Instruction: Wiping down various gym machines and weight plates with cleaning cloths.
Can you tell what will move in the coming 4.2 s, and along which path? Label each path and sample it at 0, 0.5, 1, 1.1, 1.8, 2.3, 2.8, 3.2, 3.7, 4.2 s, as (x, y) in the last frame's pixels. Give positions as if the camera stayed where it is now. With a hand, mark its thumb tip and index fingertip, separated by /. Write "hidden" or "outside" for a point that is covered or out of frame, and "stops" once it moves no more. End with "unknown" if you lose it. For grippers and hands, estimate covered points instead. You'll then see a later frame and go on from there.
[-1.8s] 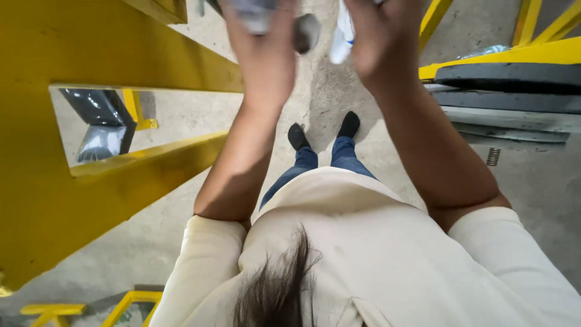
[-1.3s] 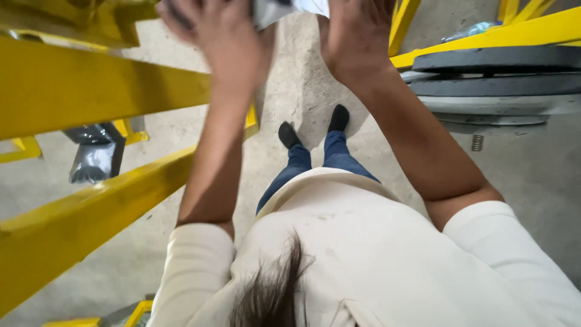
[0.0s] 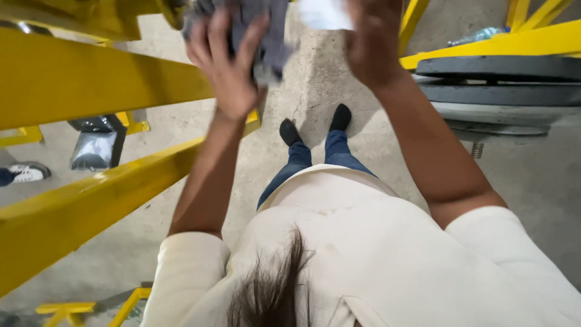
gray and purple patchwork rag: (250, 35) (221, 49) (247, 53) (260, 70) (384, 127) (449, 130) (423, 121) (419, 116) (423, 130) (429, 128)
white rag with brown and blue patches: (325, 14) (204, 27) (240, 27) (278, 47) (548, 157) (536, 138) (495, 139) (489, 134) (528, 140) (529, 126)
left hand: (273, 60)/(262, 22) (202, 32)/(219, 6) (222, 16)/outside (229, 28)/(271, 11) (391, 113)/(397, 121) (467, 134)/(429, 122) (435, 124)/(421, 116) (425, 118)/(428, 113) (431, 120)/(409, 113) (415, 122)/(427, 114)
right hand: (341, 23)/outside (225, 23)/(211, 8) (246, 30)/(243, 19) (295, 60)/(285, 49) (524, 168)/(556, 159) (528, 138)/(546, 125) (491, 150)/(498, 131) (470, 147)/(477, 132) (508, 155)/(518, 137) (538, 103)/(516, 103)

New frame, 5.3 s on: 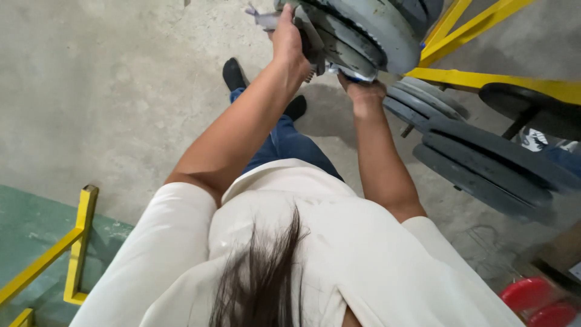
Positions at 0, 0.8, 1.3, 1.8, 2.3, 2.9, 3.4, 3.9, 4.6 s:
gray and purple patchwork rag: (301, 32) (307, 29) (302, 37) (285, 2) outside outside outside outside outside
white rag with brown and blue patches: (352, 74) (344, 68) (356, 75) (295, 35) (420, 87) outside (387, 3) (398, 47) outside
left hand: (281, 7)/(295, 10) (326, 63)/(327, 27) (302, 58)/(302, 24) (297, 51)/(295, 20) outside outside (301, 17)/outside outside outside
right hand: (381, 66)/(366, 40) (345, 93)/(365, 58) (346, 86)/(369, 67) (303, 61)/(306, 20) (422, 97)/(428, 88) (327, 11)/outside (372, 28)/(389, 7) (397, 55)/(410, 42) (370, 24)/outside

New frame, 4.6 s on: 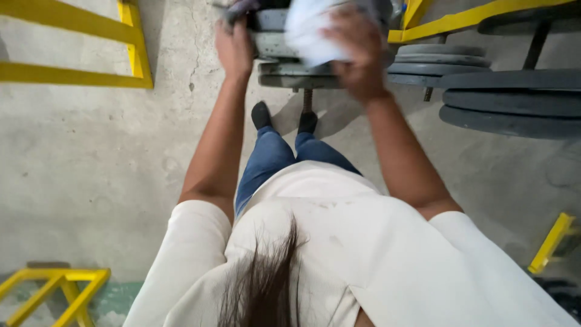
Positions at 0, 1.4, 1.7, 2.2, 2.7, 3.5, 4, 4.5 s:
gray and purple patchwork rag: (238, 11) (236, 123) (171, 161) (50, 156) outside outside outside outside
white rag with brown and blue patches: (320, 29) (271, 115) (105, 127) (22, 101) outside outside outside outside
left hand: (240, 17)/(238, 13) (231, 113)/(247, 113) (148, 149)/(161, 136) (63, 169)/(61, 151) outside outside outside outside
right hand: (334, 48)/(324, 29) (279, 103)/(268, 107) (115, 132)/(113, 119) outside/(3, 77) outside outside outside outside

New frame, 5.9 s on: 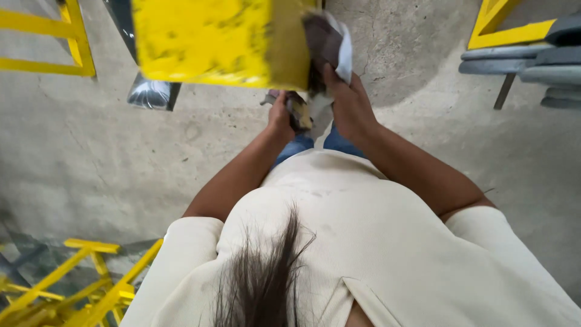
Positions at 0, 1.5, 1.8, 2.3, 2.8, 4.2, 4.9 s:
gray and purple patchwork rag: (295, 109) (259, 12) (276, 53) hidden hidden (278, 68) (292, 50)
white rag with brown and blue patches: (327, 47) (352, 30) (411, 8) (350, 73) (327, 97) (336, 73) (343, 76)
left hand: (283, 88)/(298, 92) (287, 14)/(293, 2) (284, 68)/(291, 58) unknown
right hand: (331, 72)/(322, 68) (351, 23)/(339, 10) (375, 36)/(355, 25) unknown

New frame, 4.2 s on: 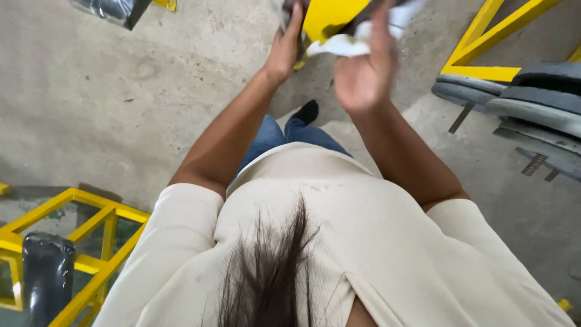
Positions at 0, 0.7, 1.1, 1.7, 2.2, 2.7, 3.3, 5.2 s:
gray and purple patchwork rag: (287, 15) outside outside (262, 82) (190, 126) (29, 88) outside outside
white rag with brown and blue patches: (363, 32) (365, 40) (355, 57) (275, 107) (201, 133) (59, 97) outside hidden
left hand: (295, 13)/(301, 12) (326, 24)/outside (325, 51)/outside (255, 124)/(265, 75) (190, 139)/(194, 116) (60, 117)/(51, 90) outside outside
right hand: (379, 24)/(363, 3) (370, 41)/(372, 12) (344, 73)/(352, 36) (245, 123)/(265, 96) (183, 140)/(196, 118) (74, 107)/(44, 92) outside outside

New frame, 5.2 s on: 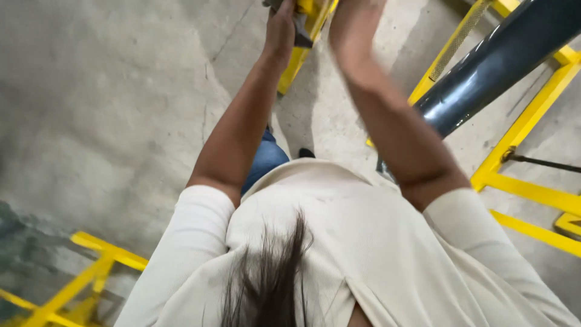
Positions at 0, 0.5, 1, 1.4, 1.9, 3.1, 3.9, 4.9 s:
gray and purple patchwork rag: (295, 20) outside outside outside outside (271, 56) (349, 29) outside
white rag with brown and blue patches: hidden (332, 20) (315, 48) (283, 23) (328, 11) (346, 38) outside hidden
left hand: outside outside outside outside (288, 13)/(298, 1) (274, 43)/(283, 59) (356, 31)/(362, 35) outside
right hand: (344, 18)/(344, 4) outside (289, 44)/(306, 30) (283, 29)/(284, 13) (300, 8)/outside (330, 28)/(329, 16) outside outside

